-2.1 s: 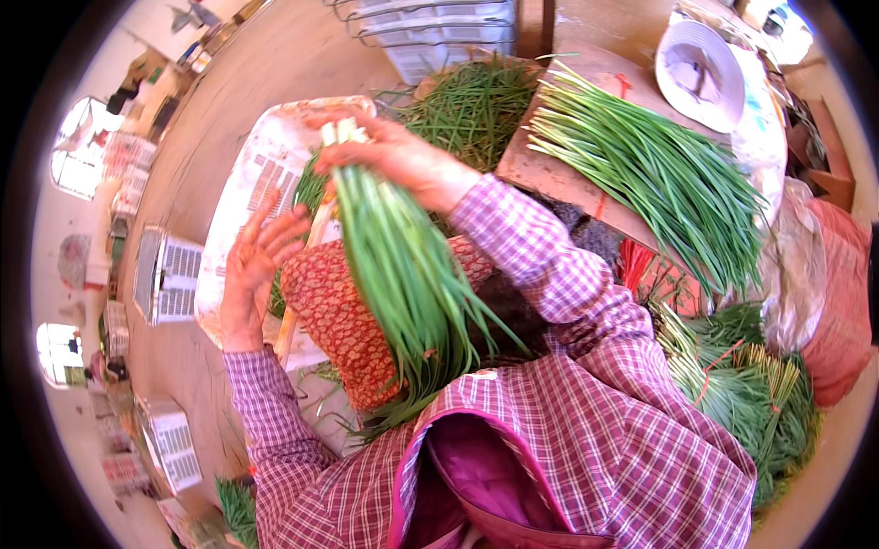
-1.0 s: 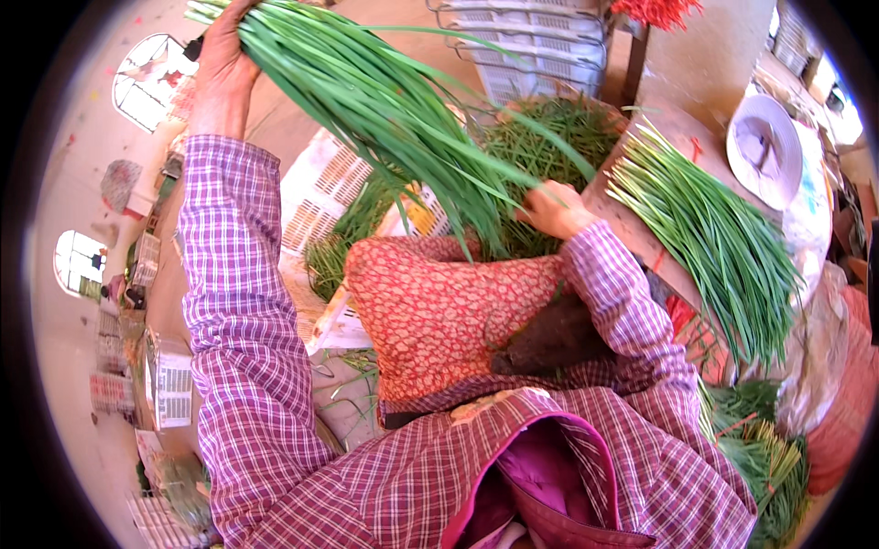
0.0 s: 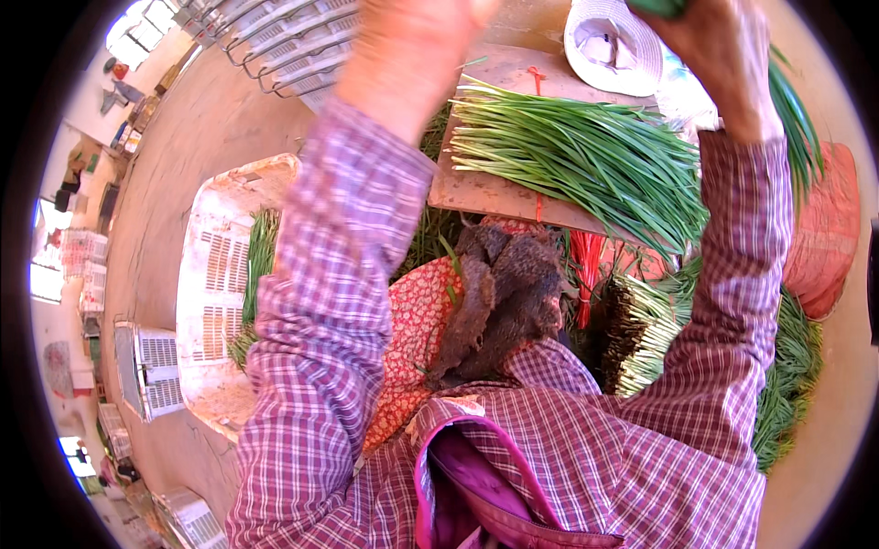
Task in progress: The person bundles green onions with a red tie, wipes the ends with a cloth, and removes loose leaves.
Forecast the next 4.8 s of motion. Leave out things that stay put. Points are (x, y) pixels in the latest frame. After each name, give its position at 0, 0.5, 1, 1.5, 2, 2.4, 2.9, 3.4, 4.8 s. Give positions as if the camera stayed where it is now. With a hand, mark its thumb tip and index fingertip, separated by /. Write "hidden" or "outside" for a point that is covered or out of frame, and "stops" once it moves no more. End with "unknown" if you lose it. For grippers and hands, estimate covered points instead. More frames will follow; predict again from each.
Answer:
bunch of green onions: (714, 21) (553, 82) (540, 98) (549, 107) (536, 104) (533, 101) (542, 103) (557, 128) (601, 141)
red tie: (538, 206) (538, 206) (538, 206) (538, 206) (538, 206) (538, 206) (538, 206) (538, 206) (544, 122)
left hand: outside (446, 81)/(446, 63) (389, 82)/(392, 82) (453, 95)/(452, 28) (428, 147)/(422, 115) (414, 159)/(411, 149) (466, 108)/(468, 25) (490, 151)/(526, 79) (528, 162)/(532, 93)
right hand: (623, 14)/outside (573, 112)/(568, 57) (562, 130)/(552, 71) (552, 135)/(536, 77) (542, 131)/(529, 69) (540, 127)/(527, 68) (540, 134)/(526, 69) (555, 138)/(554, 74) (547, 81)/(542, 83)

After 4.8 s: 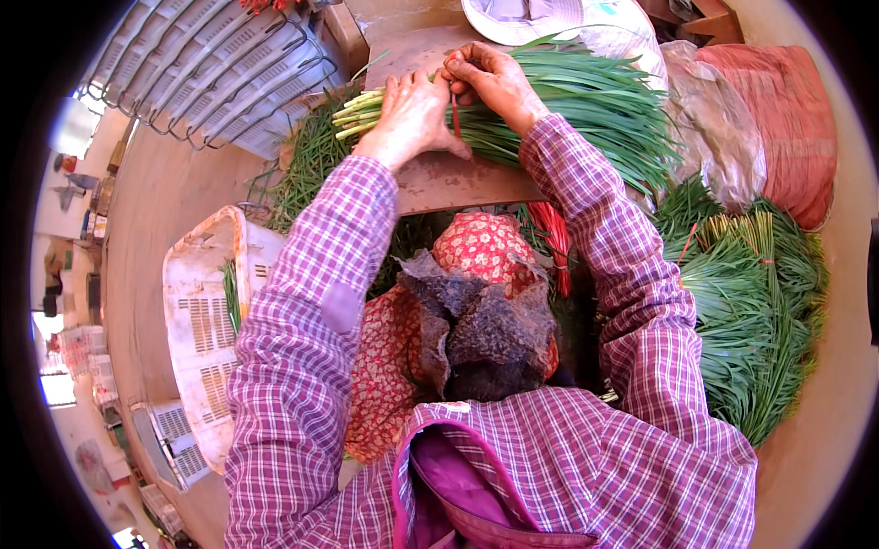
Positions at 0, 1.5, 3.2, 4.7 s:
bunch of green onions: (529, 110) (493, 109) (457, 104) (508, 140)
red tie: (455, 110) (446, 108) (406, 130) (449, 143)
left hand: (457, 152)/(444, 78) (450, 139)/(423, 73) (268, 100)/(270, 84) (460, 93)/(443, 92)
right hand: (452, 62)/(449, 65) (444, 78)/(446, 69) (411, 104)/(416, 90) (453, 146)/(461, 140)

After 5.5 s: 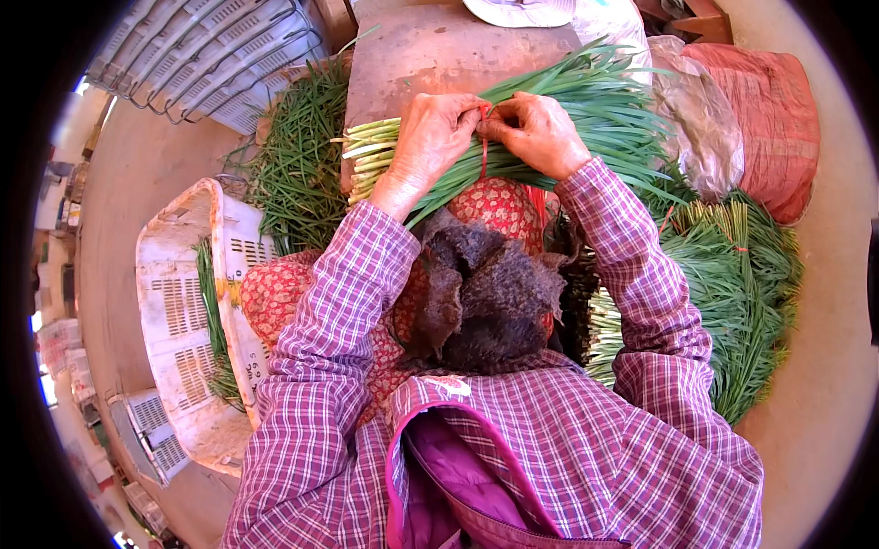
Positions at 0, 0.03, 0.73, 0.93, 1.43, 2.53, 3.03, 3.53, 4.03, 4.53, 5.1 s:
bunch of green onions: (508, 137) (507, 138) (508, 139) (508, 139) (509, 134) (497, 112) (487, 101) (491, 98) (521, 95) (522, 105) (254, 151)
red tie: (485, 137) (484, 138) (483, 141) (483, 141) (485, 140) (468, 108) (449, 98) (453, 89) (453, 101) (461, 110) (324, 116)
left hand: (479, 113)/(482, 104) (479, 114)/(482, 104) (475, 118)/(481, 108) (477, 122)/(483, 110) (484, 167)/(488, 118) (466, 148)/(448, 73) (449, 138)/(431, 78) (454, 75)/(446, 75) (440, 74)/(436, 75) (341, 102)/(329, 84) (283, 147)/(379, 121)
right hand: (482, 125)/(495, 130) (482, 125)/(494, 129) (481, 133)/(500, 137) (481, 134)/(500, 137) (496, 131)/(518, 123) (468, 65)/(472, 65) (442, 58)/(444, 53) (463, 55)/(468, 50) (450, 68)/(449, 61) (451, 60)/(444, 65) outside

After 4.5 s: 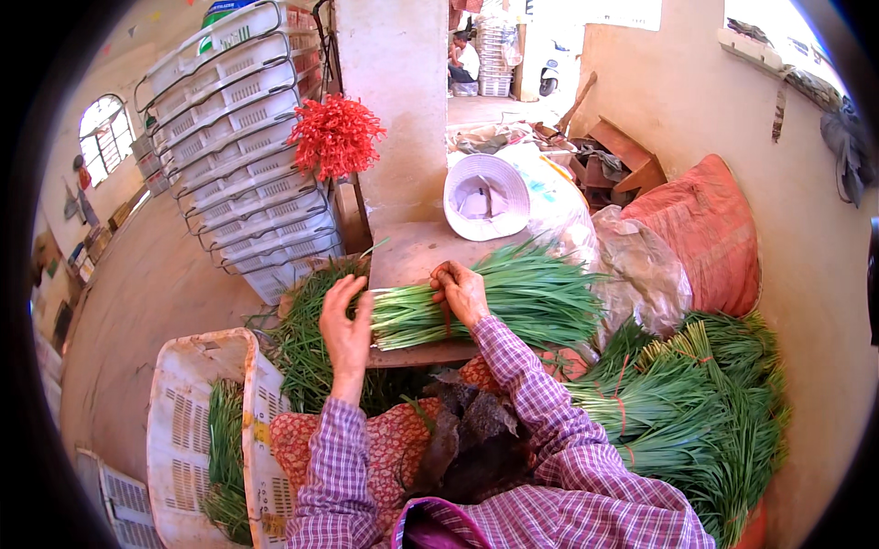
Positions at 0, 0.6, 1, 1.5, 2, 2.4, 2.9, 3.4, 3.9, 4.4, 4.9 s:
bunch of green onions: (488, 302) (327, 316) (355, 220) (416, 250) (422, 227) (426, 237) (478, 295) (477, 295) (473, 295) (483, 296) (487, 288)
red tie: (446, 309) (380, 306) (360, 236) (427, 289) (424, 253) (411, 261) (474, 309) (454, 299) (455, 302) stops
left hand: (369, 298)/(361, 283) (333, 320)/(394, 314) (295, 185)/(304, 171) (378, 308)/(359, 260) (412, 240)/(407, 226) (424, 220)/(422, 212) (470, 259)/(453, 224) (425, 327)/(429, 259) (433, 324)/(438, 271) stops
right hand: (438, 272)/(434, 276) (383, 233)/(369, 238) (412, 177)/(404, 184) (462, 247)/(455, 250) (463, 215)/(451, 216) (476, 236)/(466, 235) (490, 270)/(481, 273) (449, 239)/(441, 244) (445, 249)/(438, 252) (478, 296)/(469, 301) (478, 314)/(475, 302)

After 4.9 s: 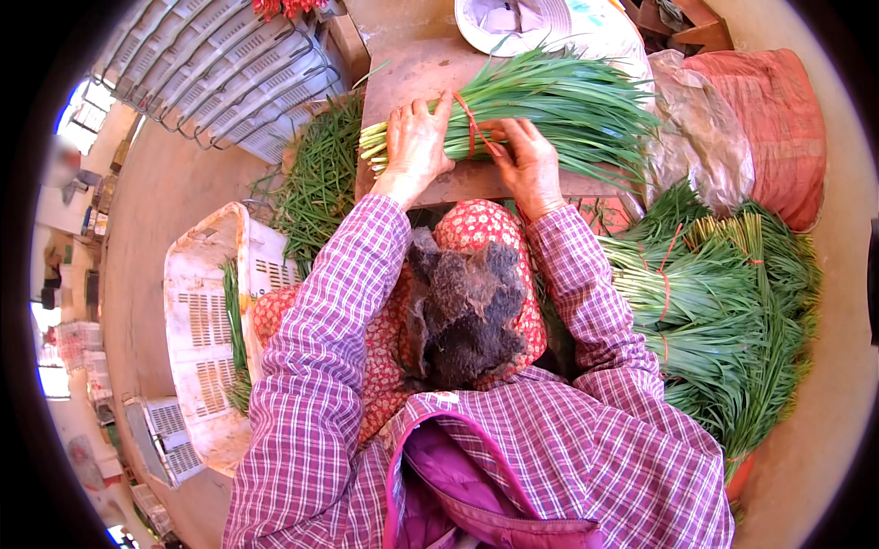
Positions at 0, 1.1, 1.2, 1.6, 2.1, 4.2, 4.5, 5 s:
bunch of green onions: (508, 113) (534, 111) (530, 108) (511, 117) (516, 121) (230, 151) (222, 155) (199, 187)
red tie: (471, 126) (473, 127) (478, 129) (473, 127) (475, 144) (265, 180) (255, 177) (238, 173)
dark gray cloth: (464, 305) (464, 305) (464, 305) (464, 305) (464, 305) (247, 154) (250, 165) (329, 187)
left hand: (443, 157)/(448, 91) (467, 169)/(457, 100) (463, 164)/(454, 101) (464, 165)/(454, 109) (465, 170)/(462, 104) (229, 150)/(235, 141) (232, 155)/(246, 142) (217, 177)/(210, 160)
right hand: (496, 144)/(491, 129) (461, 91)/(450, 99) (468, 98)/(455, 105) (499, 135)/(490, 144) (494, 201)/(485, 205) (227, 63)/(229, 40) (266, 198)/(236, 182) (355, 181)/(327, 155)

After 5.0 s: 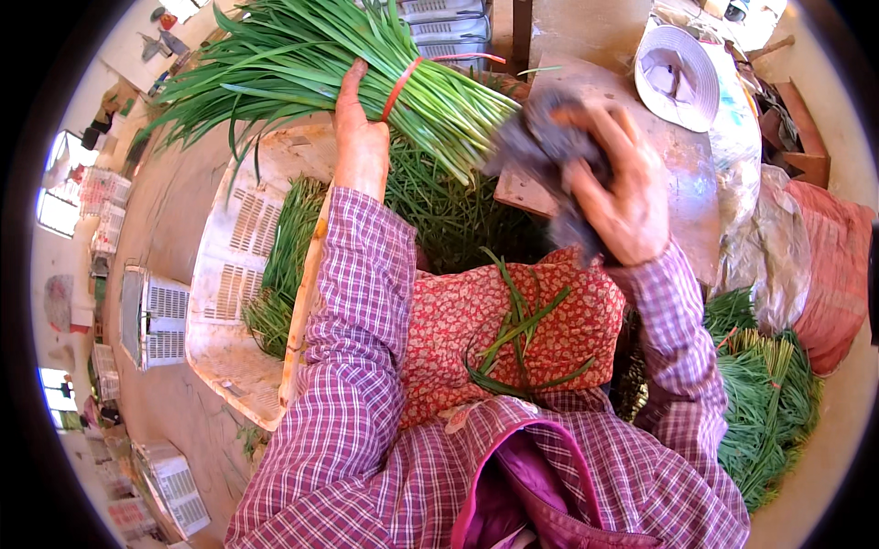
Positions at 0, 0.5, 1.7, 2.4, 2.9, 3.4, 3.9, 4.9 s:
bunch of green onions: (350, 75) (358, 63) (384, 81) (384, 63) (386, 71) (409, 78) (382, 78) (334, 86)
red tie: (401, 85) (395, 69) (376, 73) (374, 50) (373, 32) (393, 48) (366, 48) (325, 64)
dark gray cloth: (549, 158) (536, 168) (499, 112) (533, 156) (603, 192) (586, 372) stops
left hand: (379, 76)/(375, 56) (335, 64)/(350, 57) (354, 74)/(388, 79) (327, 86)/(370, 73) (331, 107)/(386, 84) (348, 90)/(397, 58) (320, 90)/(365, 59) (276, 112)/(317, 71)
right hand: (564, 166)/(552, 126) (547, 180)/(538, 155) (521, 140)/(510, 99) (528, 154)/(529, 121) (569, 189)/(549, 163) (596, 330)/(594, 311) (517, 182)/(528, 184) (468, 174)/(467, 185)

